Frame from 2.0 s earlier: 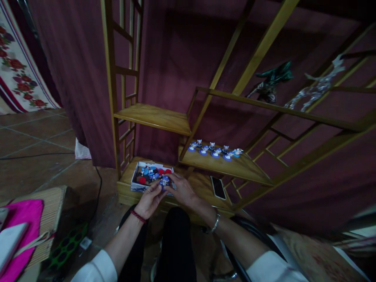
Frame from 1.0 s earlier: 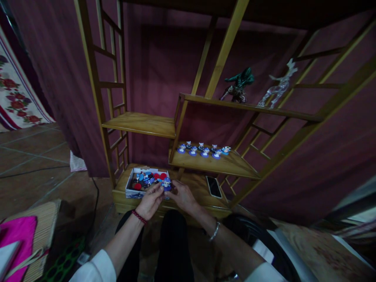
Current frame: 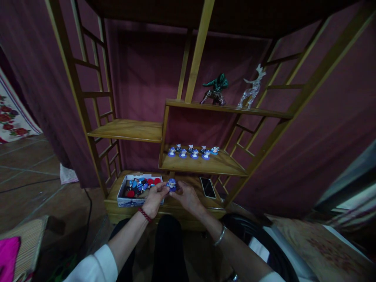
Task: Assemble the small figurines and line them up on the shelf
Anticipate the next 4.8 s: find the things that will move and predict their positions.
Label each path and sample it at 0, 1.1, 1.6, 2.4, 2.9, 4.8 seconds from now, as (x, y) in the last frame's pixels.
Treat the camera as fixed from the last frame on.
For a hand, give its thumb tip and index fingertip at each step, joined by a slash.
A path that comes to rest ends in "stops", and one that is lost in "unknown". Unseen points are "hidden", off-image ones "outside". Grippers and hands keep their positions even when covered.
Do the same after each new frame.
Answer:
small figurine on round purple base: (172, 185) (180, 173) (179, 169) (178, 165) (177, 164) (175, 159)
left hand: (171, 188)/(169, 183) (178, 177)/(175, 172) (177, 173)/(173, 170) (176, 170)/(173, 167) (173, 168)/(173, 165) unknown
right hand: (172, 193)/(174, 191) (179, 180)/(179, 175) (178, 176)/(179, 172) (178, 172)/(179, 171) (177, 171)/(178, 168) (175, 165)/(176, 162)

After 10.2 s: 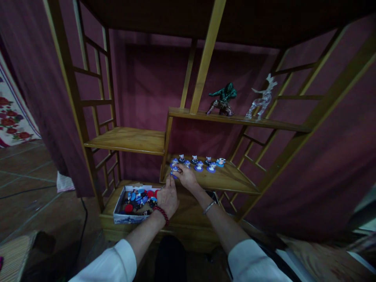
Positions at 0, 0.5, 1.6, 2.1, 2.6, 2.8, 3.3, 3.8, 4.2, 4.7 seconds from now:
left hand: (172, 195)/(173, 176) (172, 196)/(173, 175) (175, 196)/(173, 176) (173, 197)/(175, 179) (171, 201)/(177, 192) (168, 204)/(174, 197) (159, 213)/(162, 208) (147, 220)/(151, 215) (144, 211)/(143, 217) (140, 211)/(139, 214)
right hand: (174, 172)/(173, 167) (175, 172)/(173, 167) (174, 174)/(175, 167) (178, 177)/(179, 172) (178, 186)/(175, 185) (174, 193)/(171, 191) (163, 203)/(158, 202) (153, 210)/(148, 209) (149, 208)/(145, 209) (147, 206)/(145, 202)

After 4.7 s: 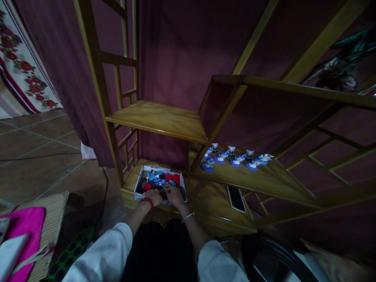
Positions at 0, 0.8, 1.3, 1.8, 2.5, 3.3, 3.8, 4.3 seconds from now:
left hand: (161, 195)/(159, 197) (159, 195)/(159, 195) (159, 195)/(160, 195) (159, 194)/(159, 195) (159, 192)/(159, 191) (158, 190)/(159, 188) (160, 186)/(159, 186) (160, 189)/(160, 189)
right hand: (168, 190)/(165, 186) (165, 187)/(163, 180) (165, 186)/(164, 177) (165, 186)/(163, 179) (167, 185)/(165, 181) (166, 190)/(164, 185) (164, 190)/(162, 184) (166, 188)/(162, 182)

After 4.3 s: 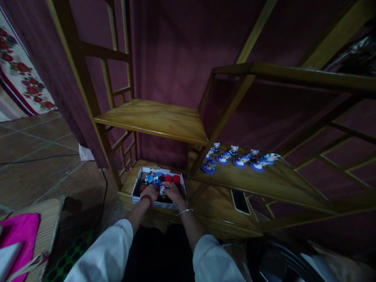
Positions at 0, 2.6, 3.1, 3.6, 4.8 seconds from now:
left hand: (159, 192)/(159, 192) (151, 189)/(155, 188) unknown

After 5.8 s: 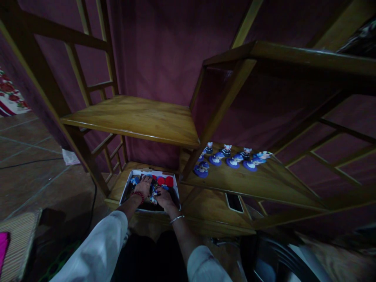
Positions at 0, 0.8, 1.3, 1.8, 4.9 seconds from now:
left hand: (146, 187)/(153, 178) (141, 191)/(148, 187) (139, 193)/(144, 187) (142, 190)/(146, 180) unknown

